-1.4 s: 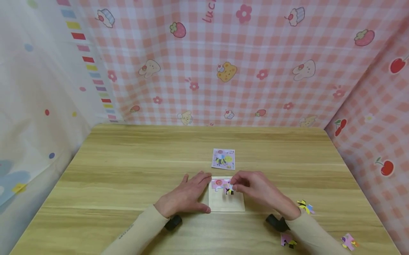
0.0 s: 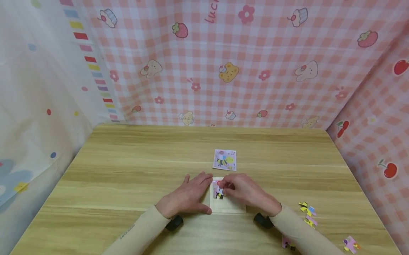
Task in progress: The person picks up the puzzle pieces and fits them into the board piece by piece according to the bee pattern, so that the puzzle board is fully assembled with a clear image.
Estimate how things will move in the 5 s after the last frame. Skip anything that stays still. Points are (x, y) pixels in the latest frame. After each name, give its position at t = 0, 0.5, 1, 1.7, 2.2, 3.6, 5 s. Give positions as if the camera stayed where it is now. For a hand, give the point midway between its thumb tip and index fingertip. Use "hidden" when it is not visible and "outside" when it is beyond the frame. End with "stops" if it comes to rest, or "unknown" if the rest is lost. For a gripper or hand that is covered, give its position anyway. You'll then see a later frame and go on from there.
right hand: (221, 188) (220, 187) (222, 186) (224, 203) (223, 204) (223, 204) (232, 191)

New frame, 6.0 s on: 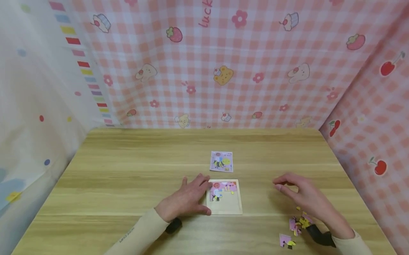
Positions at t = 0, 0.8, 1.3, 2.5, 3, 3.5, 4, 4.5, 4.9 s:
puzzle piece with striped bee body and blue wing: (303, 207) (303, 207) (303, 207) (284, 197) (286, 199) (282, 200) (276, 199) (268, 196) (259, 194)
right hand: (269, 182) (290, 191) (295, 197) (274, 194) (282, 198) (281, 194) (272, 189) (264, 187) (256, 185)

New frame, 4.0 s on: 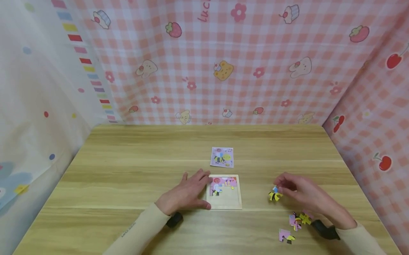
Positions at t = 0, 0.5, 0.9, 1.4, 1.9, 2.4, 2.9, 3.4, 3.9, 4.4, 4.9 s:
puzzle piece with striped bee body and blue wing: (275, 194) (266, 192) (257, 189) (246, 189) (237, 188) (231, 187) (228, 188) (224, 189) stops
right hand: (272, 185) (264, 183) (255, 181) (244, 180) (236, 179) (230, 177) (226, 178) (223, 179) (222, 179) stops

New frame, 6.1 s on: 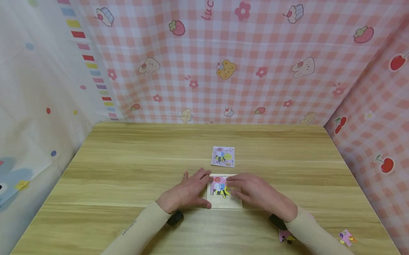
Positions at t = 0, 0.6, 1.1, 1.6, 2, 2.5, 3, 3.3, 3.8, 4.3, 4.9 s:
right hand: (227, 186) (226, 199) (226, 200) (226, 199) (226, 198) (226, 199) (228, 192) (235, 183) (248, 180) (263, 181) (280, 188)

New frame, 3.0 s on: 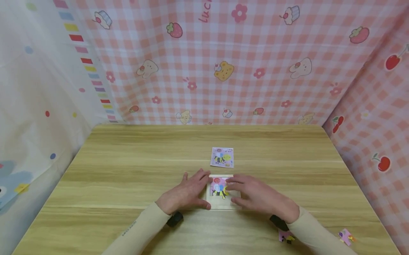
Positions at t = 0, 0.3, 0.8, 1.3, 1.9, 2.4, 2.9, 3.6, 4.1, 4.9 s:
pink puzzle piece with yellow bee head: (306, 217) (306, 217) (306, 217) (306, 217) (306, 217) (306, 217) (306, 217) (307, 218) (307, 217) (294, 206)
right hand: (227, 192) (234, 184) (247, 180) (262, 181) (279, 187) (292, 196) (297, 204) (298, 210) (301, 209) (292, 197)

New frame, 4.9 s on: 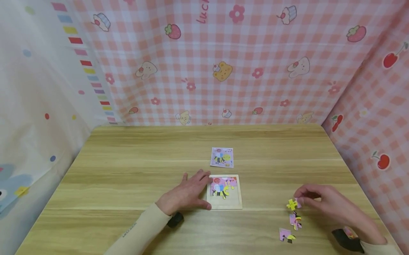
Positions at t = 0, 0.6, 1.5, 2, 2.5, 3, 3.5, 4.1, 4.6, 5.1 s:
pink puzzle piece with yellow bee head: (294, 205) (278, 198) (257, 189) (247, 188) (239, 186) (234, 186) (232, 188) stops
right hand: (292, 196) (276, 191) (258, 182) (249, 181) (241, 179) (235, 179) (234, 180) (234, 182) stops

